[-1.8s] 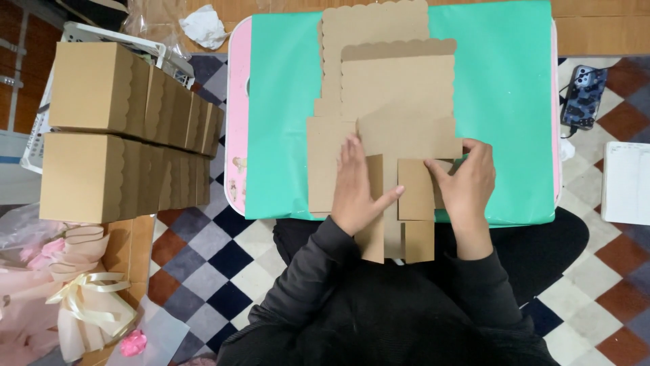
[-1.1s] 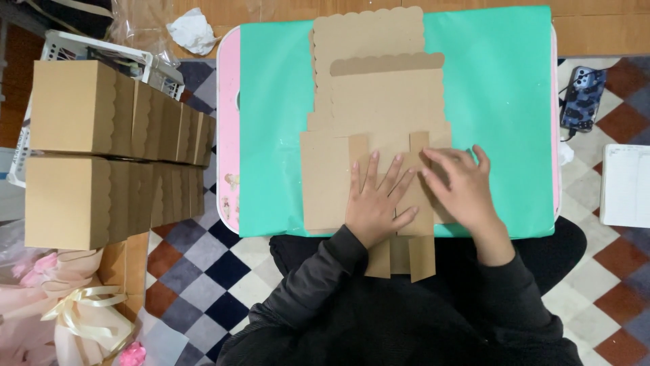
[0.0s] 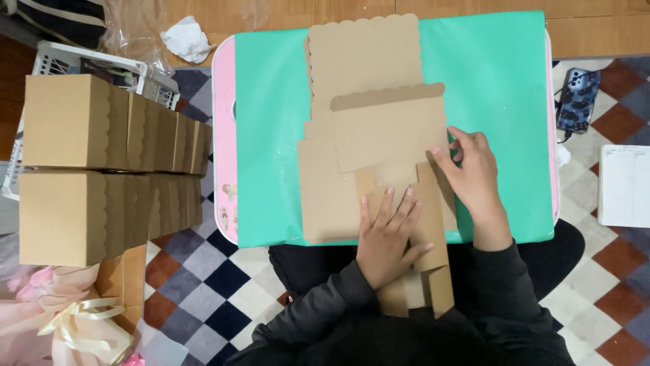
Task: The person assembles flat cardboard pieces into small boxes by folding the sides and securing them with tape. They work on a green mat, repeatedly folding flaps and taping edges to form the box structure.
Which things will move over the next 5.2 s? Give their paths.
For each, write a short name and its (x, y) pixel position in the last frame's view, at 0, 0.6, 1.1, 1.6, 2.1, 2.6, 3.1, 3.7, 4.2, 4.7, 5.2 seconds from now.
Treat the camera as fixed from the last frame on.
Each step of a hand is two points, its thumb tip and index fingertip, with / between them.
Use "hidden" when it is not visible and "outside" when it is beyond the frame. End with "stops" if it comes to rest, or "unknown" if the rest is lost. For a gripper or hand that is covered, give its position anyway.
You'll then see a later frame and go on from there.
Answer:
left hand: (433, 246)/(420, 202) (347, 170)/(312, 144) (362, 161)/(328, 145) (339, 147)/(316, 129) (350, 141)/(348, 128) (353, 137)/(356, 120) (352, 152)/(346, 124) (355, 160)/(347, 116) (354, 161)/(347, 118) (347, 93)/(332, 89) (354, 76)/(346, 83)
right hand: (435, 150)/(452, 133) (422, 149)/(450, 125) (425, 145)/(427, 123) (415, 140)/(413, 143) (409, 144)/(412, 132) (426, 129)/(420, 121) (416, 111)/(424, 108) (422, 145)/(421, 105) (417, 149)/(417, 105) (428, 83)/(441, 86) (413, 74)/(417, 89)

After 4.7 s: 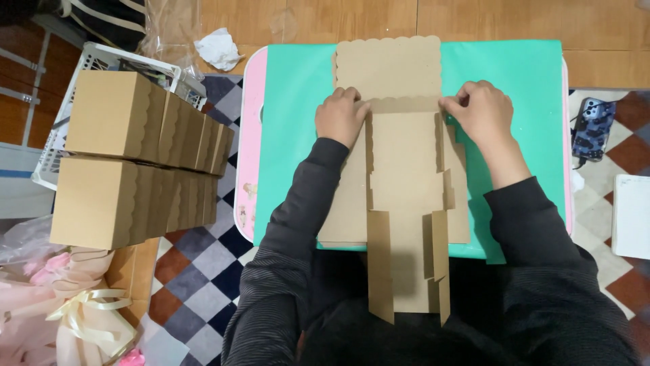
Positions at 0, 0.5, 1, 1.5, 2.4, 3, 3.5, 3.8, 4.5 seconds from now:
brown scalloped cardboard box blank: (406, 199) (406, 197) (406, 200) (406, 193) (393, 177) (390, 183) (381, 195) (380, 190) (382, 180)
left hand: (371, 106)/(356, 102) (378, 91)/(370, 97) (371, 106)/(360, 98) (370, 102)/(365, 97) (346, 80)/(347, 76) (380, 223)/(343, 179) (373, 265)/(349, 216) (388, 314)/(376, 241) (349, 250)/(342, 225)
right hand: (449, 101)/(461, 105) (434, 93)/(437, 107) (427, 107)/(464, 104) (433, 100)/(446, 121) (454, 74)/(454, 69) (418, 251)/(436, 216) (446, 247)/(446, 236) (407, 248)/(436, 207) (456, 224)/(447, 205)

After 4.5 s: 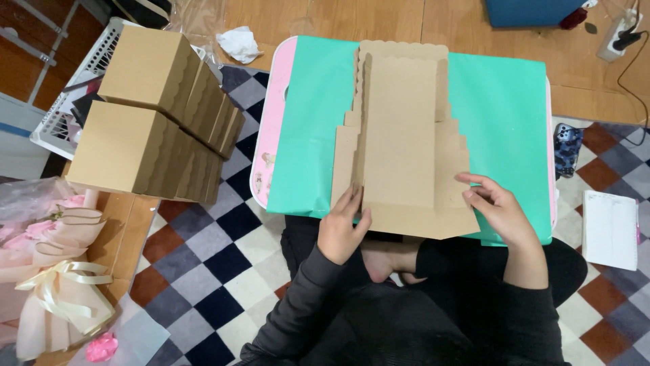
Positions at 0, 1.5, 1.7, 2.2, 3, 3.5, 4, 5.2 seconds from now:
brown scalloped cardboard box blank: (402, 147) (414, 139) (419, 140) (418, 139) (407, 134) (402, 132) stops
left hand: (367, 210)/(361, 187) (356, 177)/(348, 179) (359, 172)/(351, 174) (370, 194)/(364, 177) (382, 181)/(370, 166) (382, 194)/(368, 179) (369, 204)/(365, 207) (398, 207)/(401, 212)
right hand: (467, 192)/(458, 177) (454, 214)/(448, 207) (463, 215)/(447, 211) (466, 198)/(476, 197) (471, 184)/(477, 172) (394, 203)/(396, 199) (376, 205)/(384, 199) (413, 191)/(411, 195)

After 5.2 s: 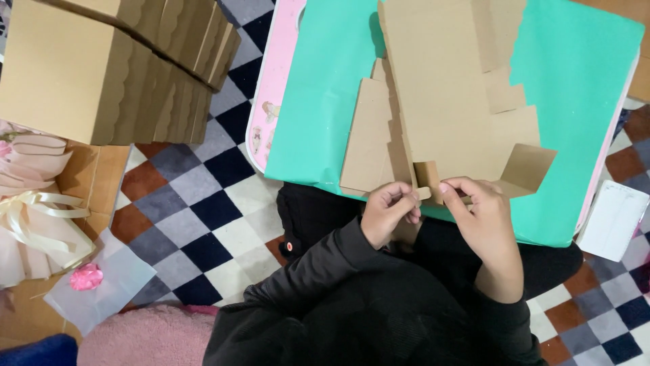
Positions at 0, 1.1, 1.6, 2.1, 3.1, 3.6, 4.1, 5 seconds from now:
brown scalloped cardboard box blank: (445, 102) (447, 97) (450, 96) (455, 98) (459, 93) (462, 93) (471, 99) (490, 106)
left hand: (417, 196)/(420, 201) (424, 196)/(416, 206) (427, 193)/(406, 205) (439, 194)/(405, 178) (413, 170)/(426, 146) (371, 138)/(402, 87) (388, 147)/(423, 84) (480, 200)/(485, 189)
right hand: (443, 187)/(439, 190) (435, 188)/(433, 191) (435, 196)/(440, 198) (429, 187)/(433, 185) (428, 173)/(441, 172) (517, 190)/(513, 196) (480, 193)/(480, 198) (477, 198)/(472, 205)

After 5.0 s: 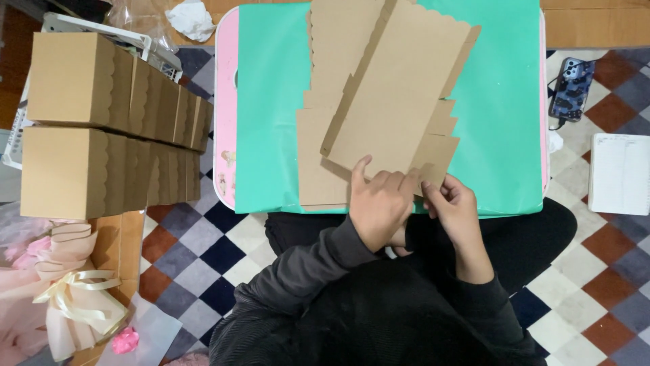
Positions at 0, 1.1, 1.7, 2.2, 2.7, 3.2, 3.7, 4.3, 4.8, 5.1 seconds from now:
left hand: (414, 184)/(414, 172) (395, 188)/(393, 172) (411, 197)/(414, 174) (413, 186)/(409, 181) (420, 189)/(412, 184) (418, 187)/(416, 188) (424, 190)/(420, 191) (426, 187)/(424, 189) (429, 189)/(423, 191) (426, 192)/(423, 190)
right hand: (425, 182)/(424, 190) (403, 181)/(408, 191) (417, 179)/(424, 191) (420, 182)/(432, 198) (422, 186)/(426, 196) (425, 186)/(433, 198) (428, 187)/(441, 201) (430, 187)/(442, 199) (430, 189)/(439, 199) (430, 192)/(451, 187)

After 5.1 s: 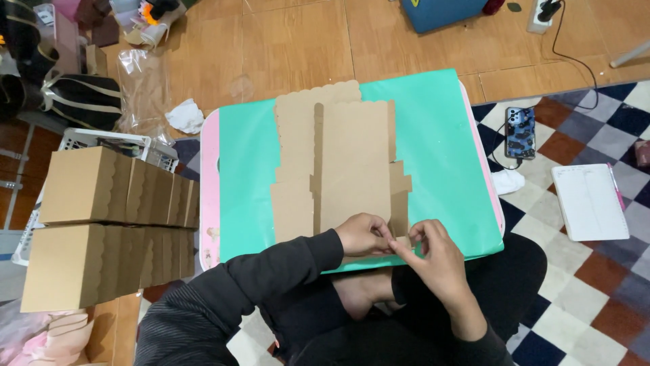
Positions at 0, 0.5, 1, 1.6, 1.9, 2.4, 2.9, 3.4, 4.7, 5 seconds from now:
brown scalloped cardboard box blank: (355, 171) (355, 167) (357, 170) (341, 174) (340, 185) (337, 188) (337, 186) (346, 186) (368, 208) (367, 208)
left hand: (393, 246)/(392, 244) (397, 242)/(396, 242) (392, 238)/(389, 240) (372, 220)/(375, 211) (316, 213)/(288, 199) (326, 219)/(311, 212) (327, 219)/(318, 214) (338, 216)/(326, 212) (314, 227)/(316, 229) (320, 227)/(322, 228)
right hand: (393, 245)/(413, 238) (403, 240)/(416, 246) (404, 242)/(417, 250) (407, 236)/(414, 236) (403, 226)/(419, 224) (376, 202)/(387, 163) (372, 186)/(372, 172) (376, 181)/(380, 182) (332, 223)/(352, 225) (336, 219)/(351, 219)

